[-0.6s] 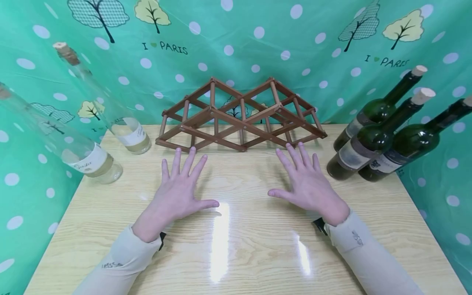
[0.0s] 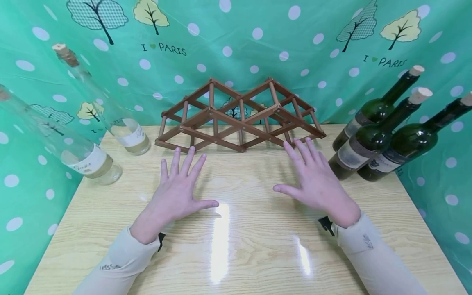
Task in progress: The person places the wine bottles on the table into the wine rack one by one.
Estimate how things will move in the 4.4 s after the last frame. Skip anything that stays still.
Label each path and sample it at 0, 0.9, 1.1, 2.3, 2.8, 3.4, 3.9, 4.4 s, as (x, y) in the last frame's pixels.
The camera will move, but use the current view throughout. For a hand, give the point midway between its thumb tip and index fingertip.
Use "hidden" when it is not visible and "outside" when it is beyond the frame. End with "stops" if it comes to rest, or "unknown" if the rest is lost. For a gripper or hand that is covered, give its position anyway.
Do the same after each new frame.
green wine bottle with purple and cream label: (366, 145) (366, 145) (366, 145) (366, 145) (366, 145) (365, 145) (359, 149) (352, 151)
right hand: (279, 165) (312, 146) (322, 141) (405, 117) (393, 120) (387, 128) (382, 131) (381, 129)

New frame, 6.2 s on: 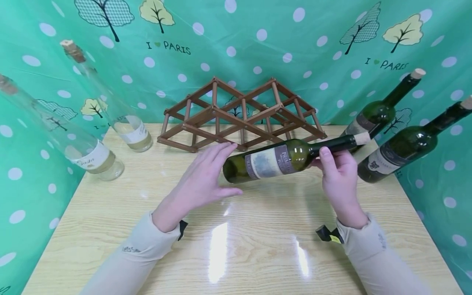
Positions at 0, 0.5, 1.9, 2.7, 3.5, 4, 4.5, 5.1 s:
green wine bottle with purple and cream label: (284, 158) (272, 164) (257, 164) (250, 167) (251, 178) (252, 185) (255, 186) (261, 185)
left hand: (236, 169) (238, 172) (224, 170) (217, 171) (218, 181) (219, 186) (221, 188) (223, 185)
right hand: (320, 146) (306, 153) (282, 163) (279, 176) (273, 178) (271, 185) (274, 188) (279, 188)

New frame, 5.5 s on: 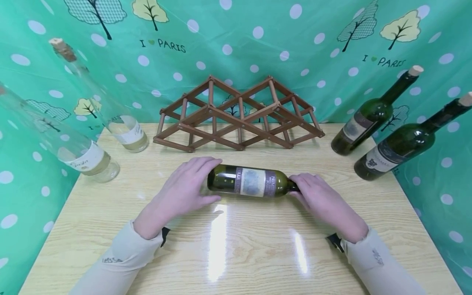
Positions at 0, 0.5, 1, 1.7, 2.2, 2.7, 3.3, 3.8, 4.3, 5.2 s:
green wine bottle with purple and cream label: (268, 183) (285, 176) (305, 171) (325, 170) (332, 169) (332, 165) (328, 166) (323, 166) (315, 164) (305, 153)
left hand: (218, 181) (214, 179) (206, 180) (201, 181) (199, 182) stops
right hand: (288, 188) (306, 184) (325, 181) (344, 182) (351, 182) (350, 182) (345, 185) (339, 187) (330, 187) (316, 176)

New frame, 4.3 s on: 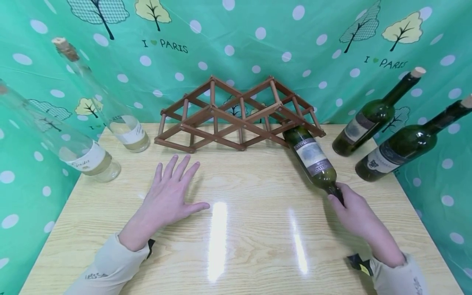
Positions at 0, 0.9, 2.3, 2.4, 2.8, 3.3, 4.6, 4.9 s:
green wine bottle with purple and cream label: (317, 165) (306, 153) (298, 137) (298, 136) (296, 134) stops
right hand: (332, 188) (317, 176) (307, 155) (307, 153) (305, 149) (304, 149) (326, 139) (344, 140)

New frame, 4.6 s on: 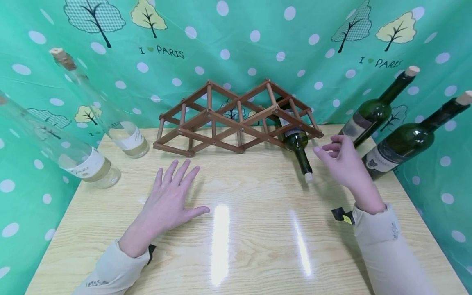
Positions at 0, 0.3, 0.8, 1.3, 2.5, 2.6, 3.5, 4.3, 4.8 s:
green wine bottle with blue and white grape label: (400, 145) (400, 145) (400, 145) (400, 145) (402, 143) (402, 143) (401, 140) (397, 133) (379, 129)
right hand: (324, 139) (341, 140) (380, 143) (418, 141) (410, 139) (409, 139) (405, 136) (402, 128) (384, 123)

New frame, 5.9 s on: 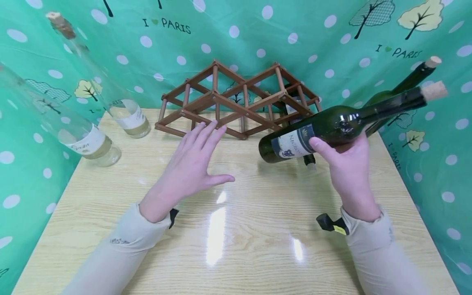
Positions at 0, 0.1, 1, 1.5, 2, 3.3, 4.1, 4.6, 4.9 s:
green wine bottle with blue and white grape label: (327, 129) (315, 133) (280, 143) (271, 148) (268, 150) (251, 155) (250, 168) (251, 174) (253, 176)
left hand: (226, 154) (231, 155) (247, 157) (248, 157) (244, 158) (228, 160) (225, 169) (228, 176) (229, 178)
right hand: (322, 125) (311, 128) (274, 140) (266, 147) (262, 150) (275, 176) (277, 165) (276, 171) (279, 173)

